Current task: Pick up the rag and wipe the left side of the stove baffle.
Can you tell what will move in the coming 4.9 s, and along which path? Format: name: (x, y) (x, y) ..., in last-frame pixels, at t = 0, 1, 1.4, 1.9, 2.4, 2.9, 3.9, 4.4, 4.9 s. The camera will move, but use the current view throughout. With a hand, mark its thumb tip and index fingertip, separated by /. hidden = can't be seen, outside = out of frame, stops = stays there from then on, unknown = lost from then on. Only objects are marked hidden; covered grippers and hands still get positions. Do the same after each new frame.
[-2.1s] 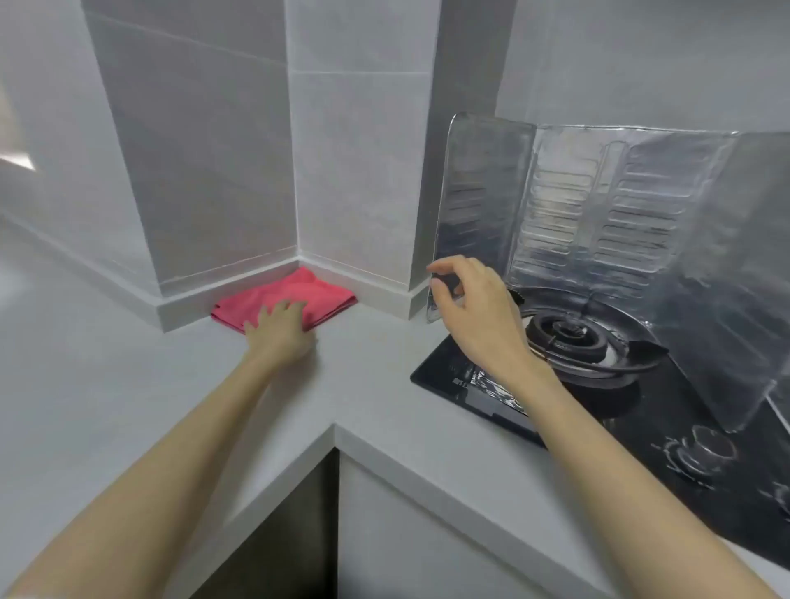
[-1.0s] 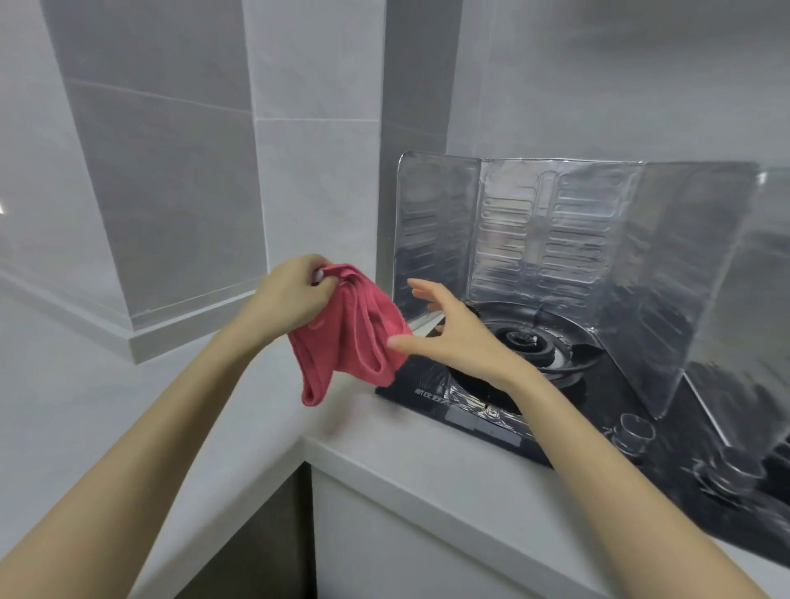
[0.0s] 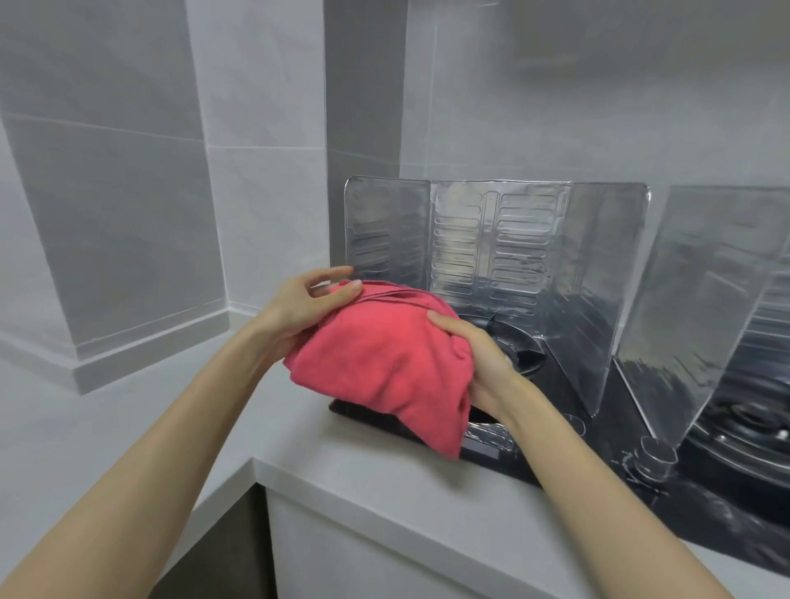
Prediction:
red cloth rag: (389, 358) (446, 296) (451, 292) (462, 286) (436, 272) (414, 271) (398, 273) (402, 314) (396, 270)
left hand: (362, 284)/(359, 268) (357, 306)/(360, 302) (360, 297)/(364, 310) (352, 309)/(360, 321) (356, 332)/(363, 341) (369, 305)/(365, 279) (364, 260)/(399, 283) (360, 258)/(394, 271) (374, 260)/(407, 291)
right hand: (421, 318)/(404, 317) (458, 270)/(451, 268) (463, 264)/(458, 262) (474, 256)/(469, 252) (438, 245)/(439, 233) (414, 270)/(418, 235) (405, 271)/(408, 220) (411, 305)/(412, 260) (404, 272)/(398, 220)

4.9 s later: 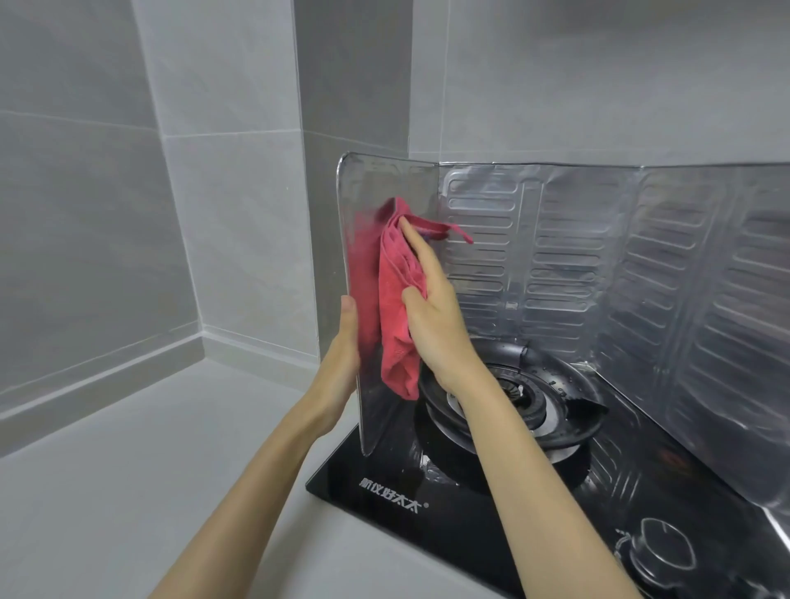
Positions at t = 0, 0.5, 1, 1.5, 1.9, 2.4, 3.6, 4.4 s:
red cloth rag: (399, 294) (408, 353) (399, 303) (407, 352) (416, 265) (381, 258) (391, 234) (425, 231)
folding foil stove baffle: (523, 259) (524, 259) (524, 259) (522, 258) (524, 254) (521, 250) (503, 252) (487, 243)
left hand: (358, 289)/(413, 321) (353, 285)/(401, 295) (358, 288)/(414, 324) (352, 285)/(394, 297) (339, 226)/(404, 235) (330, 171)/(399, 189) (307, 178)/(373, 204) (307, 184)/(375, 208)
right hand: (408, 298)/(399, 225) (421, 343)/(417, 286) (412, 302)/(408, 234) (424, 343)/(420, 286) (431, 257)/(428, 185) (386, 240)/(374, 181) (398, 202)/(387, 158) (439, 212)/(428, 176)

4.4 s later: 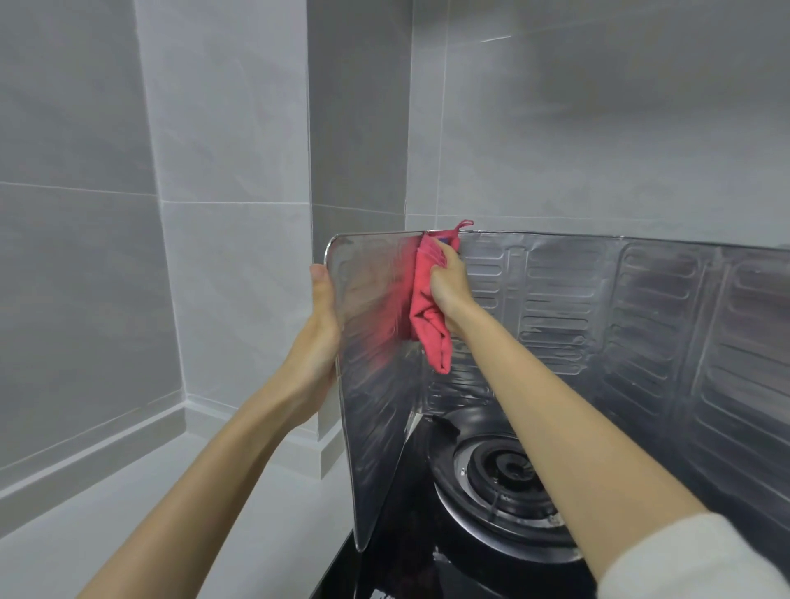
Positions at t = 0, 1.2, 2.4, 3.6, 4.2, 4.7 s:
red cloth rag: (428, 296) (419, 281) (388, 409) (382, 422) (371, 340) (367, 465)
folding foil stove baffle: (510, 327) (514, 331) (491, 326) stops
left hand: (321, 265)/(392, 289) (333, 255)/(394, 271) (288, 266)/(353, 285) (288, 270)/(354, 286) (304, 267)/(378, 295) (301, 265)/(356, 287)
right hand: (444, 278)/(431, 242) (433, 263)/(422, 222) (400, 367)/(396, 359) (402, 371)/(392, 374) (387, 316)/(379, 268) (390, 434)/(382, 388)

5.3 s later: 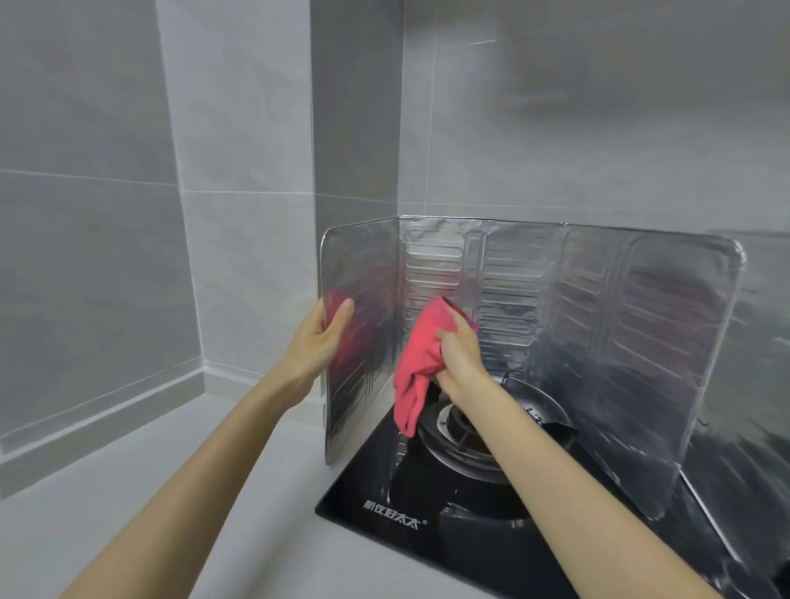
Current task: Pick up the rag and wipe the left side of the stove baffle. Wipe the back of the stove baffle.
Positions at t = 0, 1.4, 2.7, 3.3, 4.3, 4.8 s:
red cloth rag: (423, 356) (444, 311) (275, 345) (383, 258) (411, 412) (425, 319)
folding foil stove baffle: (470, 306) (542, 357) (485, 324) (483, 308) stops
left hand: (350, 299)/(356, 287) (344, 277)/(389, 271) (257, 299)/(263, 280) (370, 233)/(380, 208) (412, 387)/(415, 370) (421, 295)/(422, 270)
right hand: (442, 346)/(440, 307) (468, 240)/(449, 205) (394, 271)/(418, 239) (453, 244)/(441, 223) (437, 226)/(425, 241) (444, 222)/(427, 237)

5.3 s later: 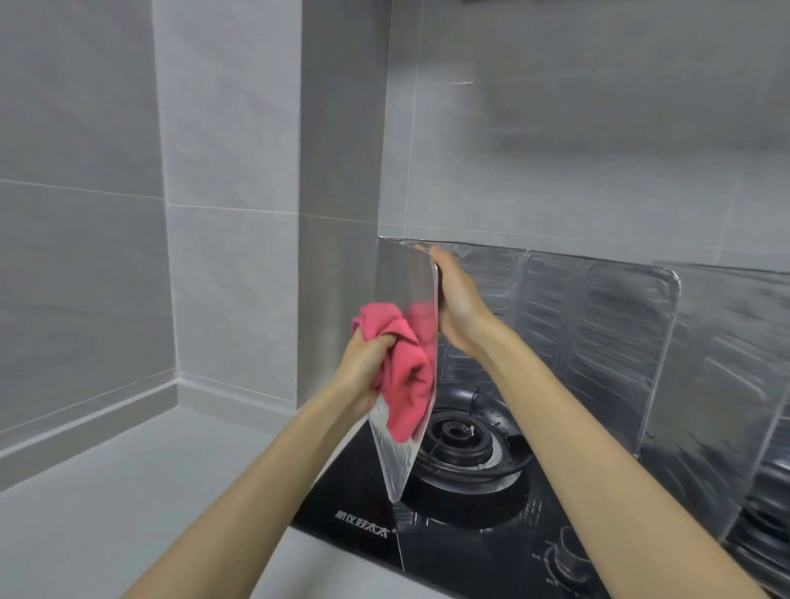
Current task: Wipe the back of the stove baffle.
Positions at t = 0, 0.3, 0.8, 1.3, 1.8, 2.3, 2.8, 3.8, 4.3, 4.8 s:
red cloth rag: (400, 364) (385, 432) (390, 370) (395, 291) (376, 406) (387, 342) (393, 296) (374, 399) (366, 406) (377, 307)
left hand: (396, 334)/(400, 322) (379, 405)/(390, 401) (380, 340)/(387, 331) (388, 267)/(396, 255) (371, 381)/(379, 384) (381, 315)/(396, 314) (387, 273)/(395, 271) (372, 370)/(378, 375) (365, 371)/(368, 381) (364, 279)/(383, 283)
right hand: (421, 249)/(395, 259) (424, 249)/(400, 261) (423, 243)/(398, 243) (436, 248)/(389, 273) (435, 246)/(403, 254) (428, 253)/(405, 273) (430, 256)/(407, 281) (422, 273)/(400, 255) (452, 276)/(463, 281) (466, 285)/(459, 285)

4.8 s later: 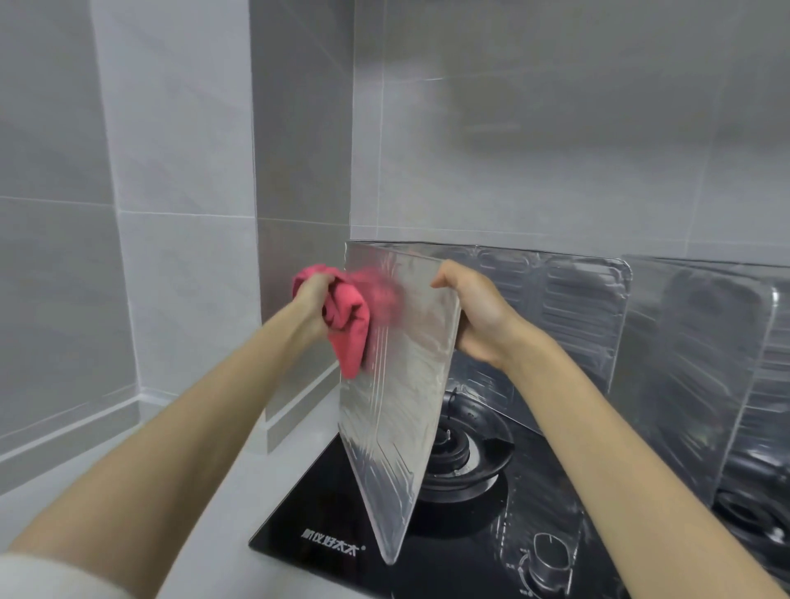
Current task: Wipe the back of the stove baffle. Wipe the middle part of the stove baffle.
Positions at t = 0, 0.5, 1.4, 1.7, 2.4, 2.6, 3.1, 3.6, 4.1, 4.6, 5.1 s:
red cloth rag: (343, 312) (344, 347) (229, 300) (161, 285) (165, 176) (224, 170) (364, 230) (450, 280) (468, 320) (482, 325) (508, 299)
left hand: (330, 284)/(348, 287) (334, 313)/(339, 319) (219, 271)/(236, 265) (149, 256)/(165, 249) (129, 116)/(162, 112) (198, 109)/(225, 105) (342, 178)/(363, 176) (427, 243)/(444, 240) (454, 290)/(468, 294) (471, 299)/(479, 307) (517, 272)/(518, 267)
right hand: (426, 288)/(417, 289) (417, 288)/(411, 286) (343, 253)/(360, 232) (292, 241)/(329, 239) (353, 209)/(339, 206) (360, 183)/(342, 201) (381, 217)/(358, 232) (511, 288)/(510, 280) (595, 349)/(620, 332) (587, 353)/(595, 370) (605, 312)/(597, 287)

